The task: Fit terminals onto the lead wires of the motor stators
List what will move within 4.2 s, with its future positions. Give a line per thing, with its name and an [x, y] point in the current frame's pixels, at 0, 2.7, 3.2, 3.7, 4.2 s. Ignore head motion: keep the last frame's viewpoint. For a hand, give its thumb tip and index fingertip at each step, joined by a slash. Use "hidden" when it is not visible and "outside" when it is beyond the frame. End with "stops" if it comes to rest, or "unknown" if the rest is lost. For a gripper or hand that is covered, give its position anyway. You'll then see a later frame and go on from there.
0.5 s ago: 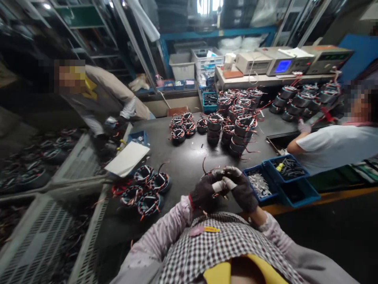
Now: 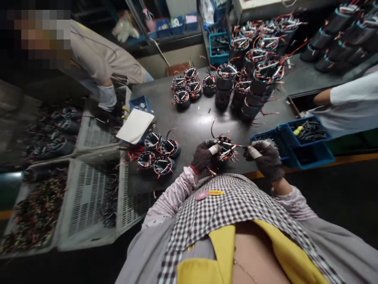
motor stator with lead wires: [223, 150] hidden [219, 149] [218, 150] [215, 151]
right hand: [244, 146]/[248, 146] [234, 155]/[232, 155] [234, 154]/[232, 155] [236, 153]/[235, 154] [232, 153]/[230, 153]

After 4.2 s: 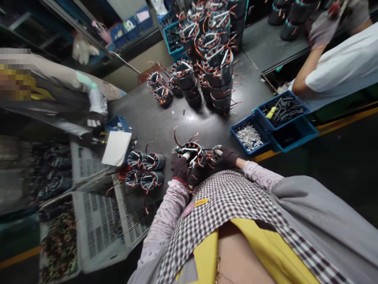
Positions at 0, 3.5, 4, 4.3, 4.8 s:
left hand: [192, 149]/[183, 141] [192, 152]/[189, 144] [199, 167]/[200, 155] [204, 163]/[202, 157] [196, 164]/[199, 159]
right hand: [214, 151]/[213, 152] [208, 155]/[209, 159] [197, 149]/[199, 142] [201, 147]/[200, 143] [192, 147]/[198, 144]

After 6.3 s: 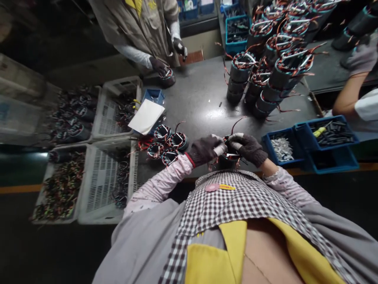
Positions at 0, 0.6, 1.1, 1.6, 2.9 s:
motor stator with lead wires: [229, 150] [229, 149] [229, 148] [236, 145] [236, 148]
left hand: [225, 147]/[223, 147] [229, 153]/[229, 158] [217, 139]/[220, 135] [231, 143]/[230, 130] [233, 157]/[236, 146]
right hand: [229, 143]/[227, 141] [228, 142]/[225, 142] [227, 154]/[225, 151] [235, 145]/[230, 142] [242, 152]/[242, 150]

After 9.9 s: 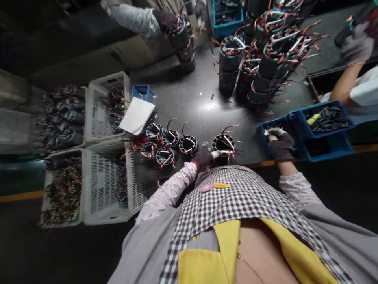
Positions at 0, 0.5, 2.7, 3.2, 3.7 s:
motor stator with lead wires: [188, 145] [188, 145] [190, 126] stops
motor stator with lead wires: [203, 147] [187, 146] stops

